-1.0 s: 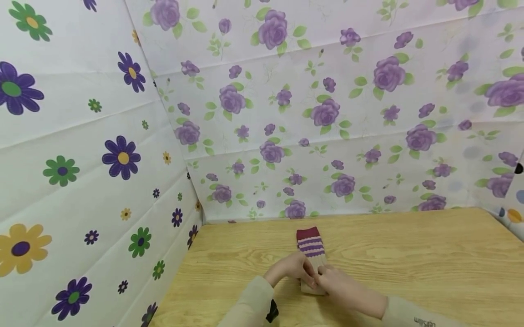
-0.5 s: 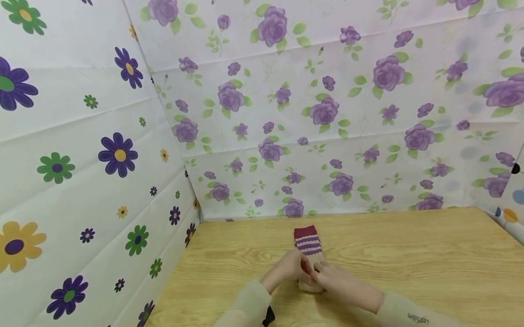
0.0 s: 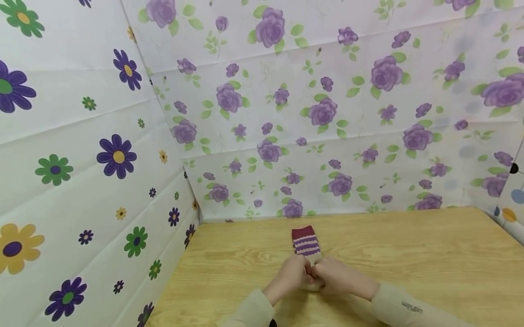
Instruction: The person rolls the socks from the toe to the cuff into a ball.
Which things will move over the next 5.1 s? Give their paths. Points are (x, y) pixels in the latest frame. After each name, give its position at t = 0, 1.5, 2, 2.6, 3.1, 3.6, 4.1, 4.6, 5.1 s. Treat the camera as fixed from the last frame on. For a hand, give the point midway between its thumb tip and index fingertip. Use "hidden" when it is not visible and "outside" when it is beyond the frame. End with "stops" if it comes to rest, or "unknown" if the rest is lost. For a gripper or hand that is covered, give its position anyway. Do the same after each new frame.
beige socks with purple stripes and maroon cuffs: (308, 254) (311, 262) (310, 262) (310, 260) (312, 258) (318, 263) (317, 262) stops

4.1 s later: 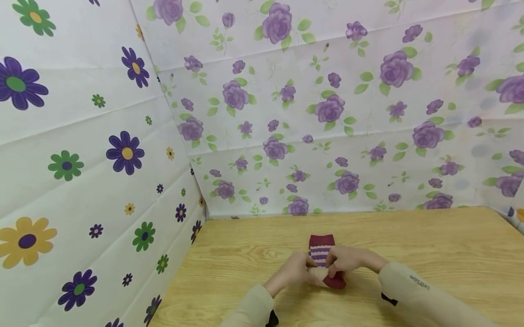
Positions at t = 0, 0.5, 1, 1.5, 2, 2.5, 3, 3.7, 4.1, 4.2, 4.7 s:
beige socks with purple stripes and maroon cuffs: (323, 261) (322, 260) (321, 257) (321, 257) (321, 254) (324, 254) stops
left hand: (315, 273) (314, 271) (312, 272) (311, 270) (313, 259) (314, 259) (317, 264) (317, 258) stops
right hand: (328, 272) (323, 270) (320, 270) (322, 269) (321, 264) (326, 259) (319, 253) (322, 250) (322, 254) (323, 255) (329, 259)

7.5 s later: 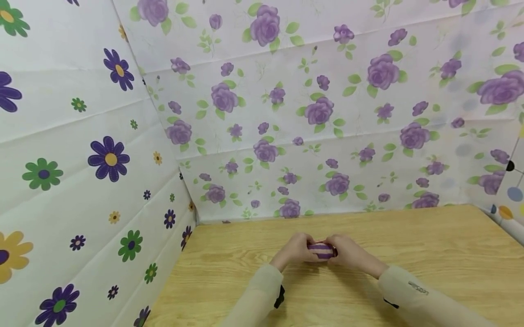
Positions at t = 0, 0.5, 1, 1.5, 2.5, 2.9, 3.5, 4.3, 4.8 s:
beige socks with purple stripes and maroon cuffs: (322, 251) (318, 250) (322, 250) (323, 253) (319, 254) (317, 253) (318, 238) (310, 233) (314, 238)
left hand: (313, 251) (312, 245) (315, 249) (312, 253) (311, 253) (311, 249) (311, 232) (303, 225) (305, 229)
right hand: (320, 251) (318, 243) (320, 246) (318, 248) (316, 251) (313, 252) (312, 239) (311, 233) (313, 232)

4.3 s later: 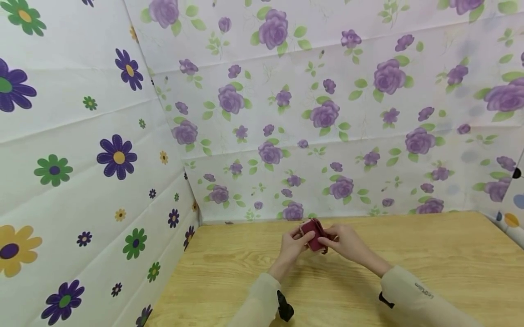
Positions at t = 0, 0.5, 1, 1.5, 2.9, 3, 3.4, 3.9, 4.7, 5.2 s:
beige socks with purple stripes and maroon cuffs: (314, 235) (318, 240) (319, 242) (320, 239) (333, 249) (331, 246) (318, 236) (314, 225) (312, 223) (324, 224)
left hand: (307, 227) (309, 232) (317, 234) (312, 231) (330, 240) (326, 236) (311, 227) (306, 217) (306, 214) (317, 220)
right hand: (315, 236) (317, 234) (318, 235) (320, 223) unknown

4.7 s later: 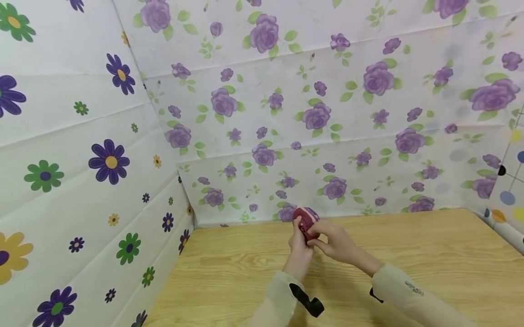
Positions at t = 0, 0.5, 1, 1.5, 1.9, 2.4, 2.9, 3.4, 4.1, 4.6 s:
beige socks with purple stripes and maroon cuffs: (306, 223) (317, 224) (329, 241) (321, 239) (316, 234) (314, 229) (310, 227) (319, 231) (330, 242) (329, 246)
left hand: (300, 215) (311, 220) (325, 229) (318, 226) (314, 227) (310, 218) (307, 221) (314, 228) (323, 238) (320, 239)
right hand: (305, 239) (322, 215) (320, 216) (324, 222) (321, 226) (317, 230) (316, 232) (322, 224) (326, 226) (327, 235)

